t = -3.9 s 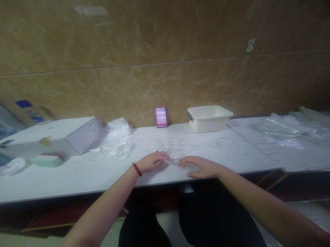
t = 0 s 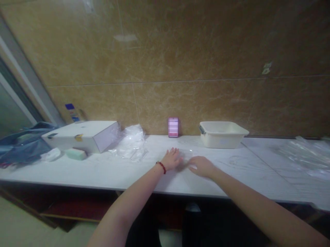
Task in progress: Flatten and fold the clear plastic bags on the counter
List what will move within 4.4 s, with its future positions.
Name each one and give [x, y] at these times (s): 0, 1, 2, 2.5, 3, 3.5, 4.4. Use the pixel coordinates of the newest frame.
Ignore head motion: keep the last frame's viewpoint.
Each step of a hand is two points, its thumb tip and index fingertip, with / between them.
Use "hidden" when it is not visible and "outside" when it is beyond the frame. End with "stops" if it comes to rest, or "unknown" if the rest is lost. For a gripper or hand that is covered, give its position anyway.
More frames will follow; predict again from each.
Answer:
clear plastic bag: [183, 157] [184, 145] [177, 158] [180, 156] [179, 160] stops
left hand: [182, 159]/[180, 151] [180, 146]/[184, 147] [174, 157]/[177, 153] [174, 155]/[176, 152] [173, 155]/[174, 151] [168, 149]/[173, 150] [170, 152]/[172, 153]
right hand: [190, 166]/[190, 163] [190, 136]/[191, 136] [184, 156]/[182, 154] [185, 154]/[183, 151] [186, 155]/[183, 152] [188, 156]/[187, 154] [188, 160]/[185, 160]

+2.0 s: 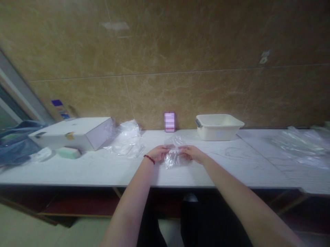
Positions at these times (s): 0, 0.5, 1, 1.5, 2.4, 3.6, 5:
left hand: [171, 151]/[174, 147] [171, 149]/[173, 146] [170, 149]/[170, 145] [165, 143]/[170, 144] [167, 146]/[168, 147] [168, 150]/[169, 146] [173, 155]/[175, 149]
right hand: [181, 150]/[179, 148] [182, 148]/[179, 145] [183, 149]/[180, 146] [184, 149]/[184, 148] [185, 153]/[181, 154] [171, 153]/[170, 149] [175, 155]/[173, 149]

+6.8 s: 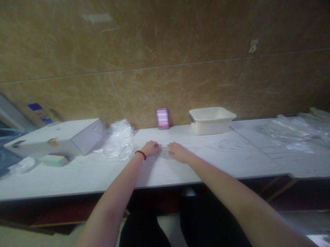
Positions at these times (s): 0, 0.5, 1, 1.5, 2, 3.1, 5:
clear plastic bag: [165, 152] [163, 153] [164, 149] [168, 149] [172, 146] [182, 137] hidden
left hand: [160, 148]/[159, 147] [161, 150]/[158, 151] [162, 145]/[162, 142] [168, 139]/[169, 136] [166, 135]/[167, 133] [169, 140]/[170, 139] [163, 138]/[162, 136]
right hand: [168, 152]/[168, 146] [167, 156]/[166, 148] [168, 154]/[167, 145] [170, 143]/[171, 145] [175, 138]/[174, 141] [182, 135]/[181, 135] [194, 115]/[195, 114]

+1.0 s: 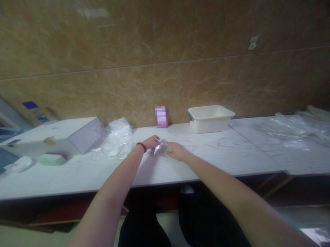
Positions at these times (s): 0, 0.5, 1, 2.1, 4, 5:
clear plastic bag: [163, 148] [167, 147] [170, 145] [180, 136] hidden hidden
left hand: [160, 144]/[160, 141] [166, 137]/[168, 135] [165, 134]/[166, 132] [167, 139]/[169, 138] [161, 137]/[161, 134] [160, 137]/[160, 134]
right hand: [167, 152]/[166, 143] [169, 142]/[170, 143] [173, 137]/[173, 140] [181, 134]/[180, 134] [193, 114]/[194, 112] [191, 115]/[191, 116]

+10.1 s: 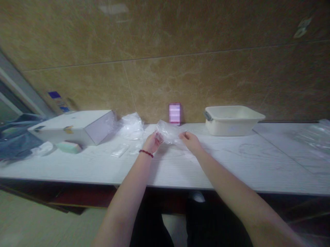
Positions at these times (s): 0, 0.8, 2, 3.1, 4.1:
clear plastic bag: [169, 133] [173, 136] [175, 137] [172, 140] [172, 141]
left hand: [157, 130]/[159, 132] [160, 131]/[161, 134] [169, 139]/[166, 132] [168, 137]/[167, 136] [162, 132]/[160, 132]
right hand: [181, 135]/[181, 138] [184, 134]/[182, 138] [189, 132]/[187, 137] [175, 144]/[179, 140] [182, 139]/[182, 141]

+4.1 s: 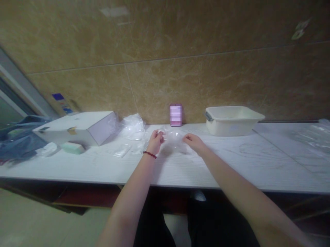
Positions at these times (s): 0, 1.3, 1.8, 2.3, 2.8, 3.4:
clear plastic bag: [173, 141] [167, 151] [169, 152] [179, 153] [172, 161] [176, 161]
left hand: [163, 132]/[161, 133] [169, 130]/[167, 132] [174, 135]/[171, 138] [176, 144]/[172, 146] [165, 136]/[171, 139] [166, 143]/[170, 144]
right hand: [183, 139]/[183, 141] [167, 143]/[175, 137] [178, 137]/[177, 133] [191, 128]/[190, 127] [193, 173]/[193, 144] [197, 137]/[196, 138]

